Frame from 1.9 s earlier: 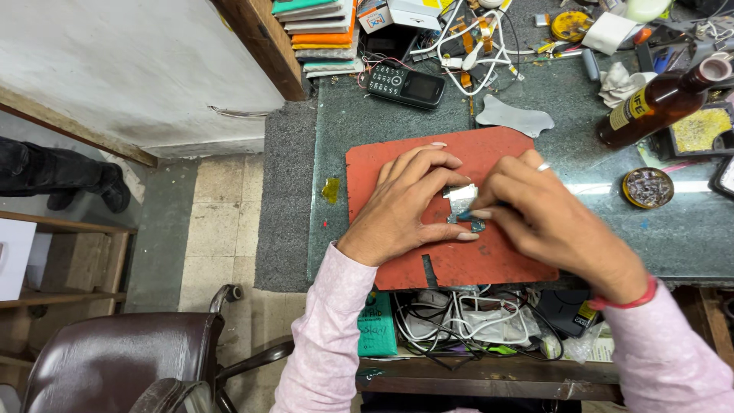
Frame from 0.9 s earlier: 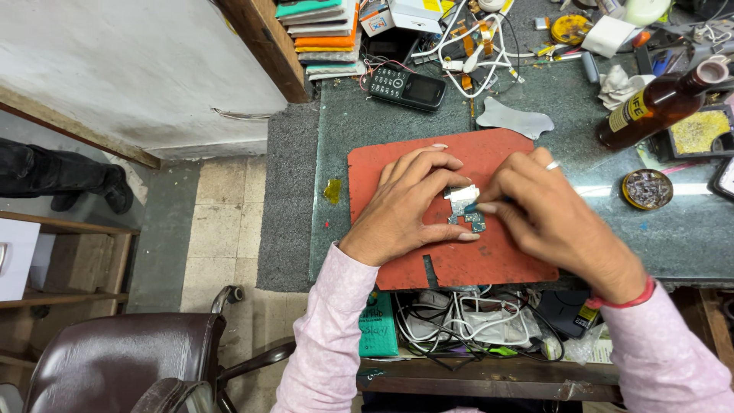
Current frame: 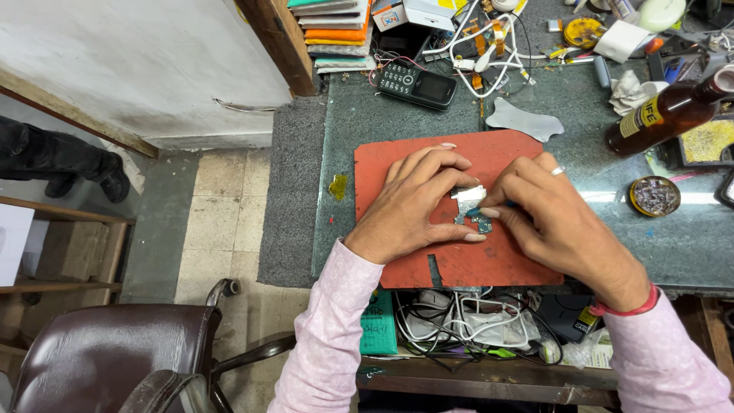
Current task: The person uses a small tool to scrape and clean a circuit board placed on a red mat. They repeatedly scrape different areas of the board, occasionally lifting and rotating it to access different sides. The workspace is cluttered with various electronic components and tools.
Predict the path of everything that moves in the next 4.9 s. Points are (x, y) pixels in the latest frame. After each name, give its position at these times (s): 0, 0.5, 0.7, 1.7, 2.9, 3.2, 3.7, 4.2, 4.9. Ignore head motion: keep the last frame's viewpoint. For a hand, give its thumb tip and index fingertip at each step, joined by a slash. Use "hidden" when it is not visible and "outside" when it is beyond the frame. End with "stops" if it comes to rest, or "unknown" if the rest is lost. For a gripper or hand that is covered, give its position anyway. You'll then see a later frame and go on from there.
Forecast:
blue and green toothbrush-like cleaning tool: (477, 211) (469, 220) (464, 218) (474, 218) (483, 207) (489, 206) (461, 218) (481, 210) (482, 201)

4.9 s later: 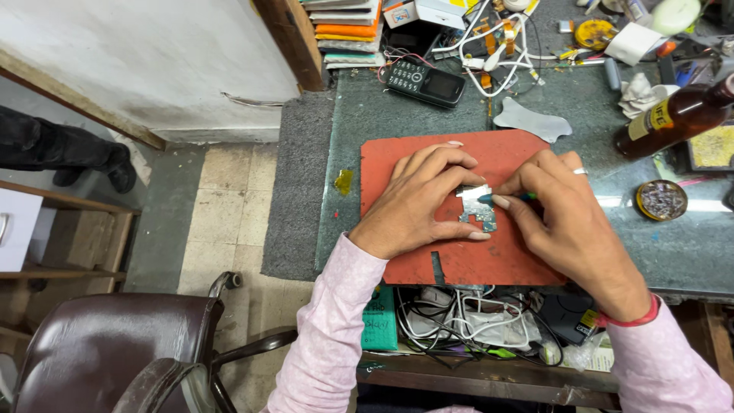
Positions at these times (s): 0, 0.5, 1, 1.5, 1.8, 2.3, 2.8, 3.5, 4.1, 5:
blue and green toothbrush-like cleaning tool: (490, 198) (477, 209) (478, 214) (486, 205) (482, 206) (475, 213) (497, 200) (502, 202) (492, 208) (489, 206)
left hand: (479, 241)/(478, 186) (482, 241)/(479, 184) (480, 242)/(483, 183) (471, 242)/(480, 184) (471, 241)/(480, 183) (464, 197)/(469, 181) stops
right hand: (494, 204)/(500, 196) (499, 215)/(503, 208) (502, 216)/(501, 208) (500, 210)/(500, 202) (504, 211)/(501, 205) (495, 215)/(500, 207) (501, 204)/(508, 195) (504, 209)/(513, 203) stops

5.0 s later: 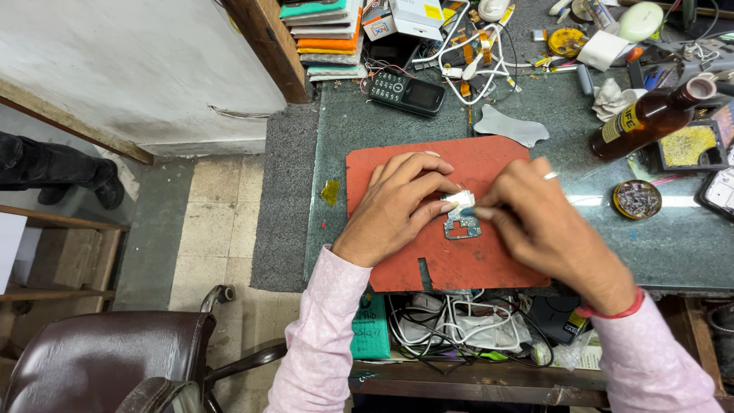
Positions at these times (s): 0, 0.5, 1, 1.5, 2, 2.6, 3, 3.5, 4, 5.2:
blue and green toothbrush-like cleaning tool: (470, 211) (454, 223) (476, 210) (456, 222) (464, 217) (455, 221) (453, 221) (465, 214) stops
right hand: (482, 215)/(494, 208) (478, 226)/(482, 219) (482, 215)/(489, 207) (475, 221)/(479, 213) (477, 225)/(483, 215) (480, 223)/(482, 215) (476, 222)/(474, 213) (476, 221)/(482, 211) (480, 214)/(487, 206) (482, 213)/(481, 207)

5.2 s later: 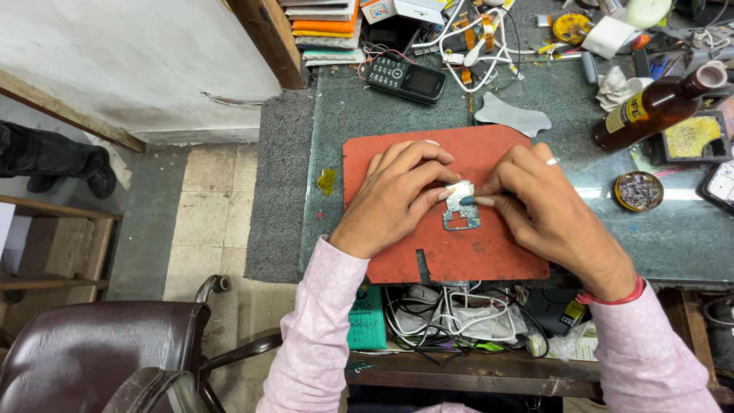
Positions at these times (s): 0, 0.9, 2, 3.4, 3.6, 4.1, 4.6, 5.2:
blue and green toothbrush-like cleaning tool: (470, 201) (474, 204) (484, 195) (477, 197) (479, 210) (478, 197) (479, 199) (473, 213)
right hand: (483, 204)/(482, 198) (483, 207)/(489, 203) (502, 199)/(493, 189) (506, 202)/(504, 193) (497, 210)/(494, 207) (509, 202)/(502, 196) (516, 226)/(492, 200) (480, 248)/(477, 215)

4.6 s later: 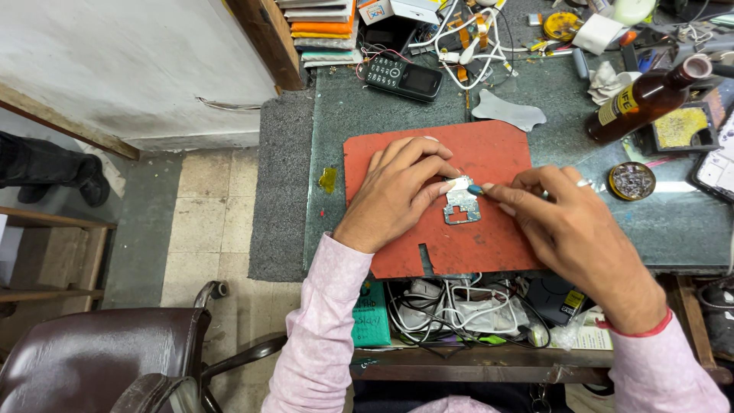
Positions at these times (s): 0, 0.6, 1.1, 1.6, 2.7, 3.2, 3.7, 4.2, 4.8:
blue and green toothbrush-like cleaning tool: (478, 190) (473, 204) (474, 213) (470, 208) (473, 212) (472, 220) (476, 222) (473, 209) (475, 215)
right hand: (515, 215)/(491, 191) (481, 237)/(477, 206) (474, 259)/(477, 218) (473, 252)/(472, 213) (475, 263)/(476, 220) (477, 265)/(475, 225) (480, 265)/(478, 227) (476, 255)/(474, 218) (478, 261)/(476, 220)

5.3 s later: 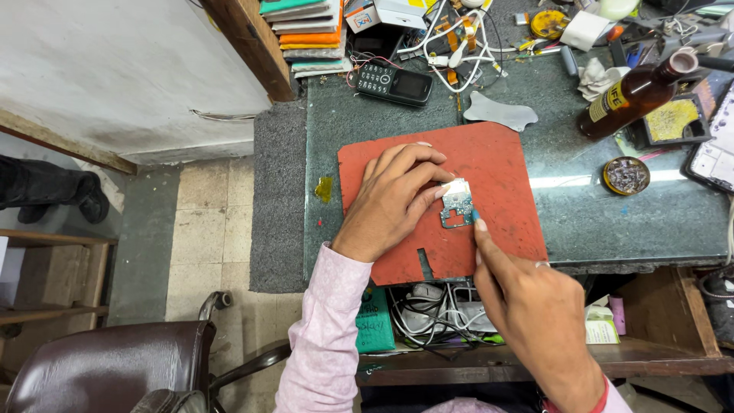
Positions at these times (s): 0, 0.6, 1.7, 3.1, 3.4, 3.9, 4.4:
blue and green toothbrush-like cleaning tool: (476, 217) (471, 203) (469, 197) (492, 233) (474, 206) (474, 213) (474, 232)
left hand: (439, 194)/(444, 179) (438, 194)/(445, 178) (439, 193)/(446, 180) (449, 209)/(445, 182) stops
right hand: (479, 257)/(475, 219) (473, 249)/(470, 212) (475, 245)/(473, 206) (499, 266)/(498, 225) (485, 253)/(480, 218) (481, 257)/(477, 217) (480, 269)/(477, 237)

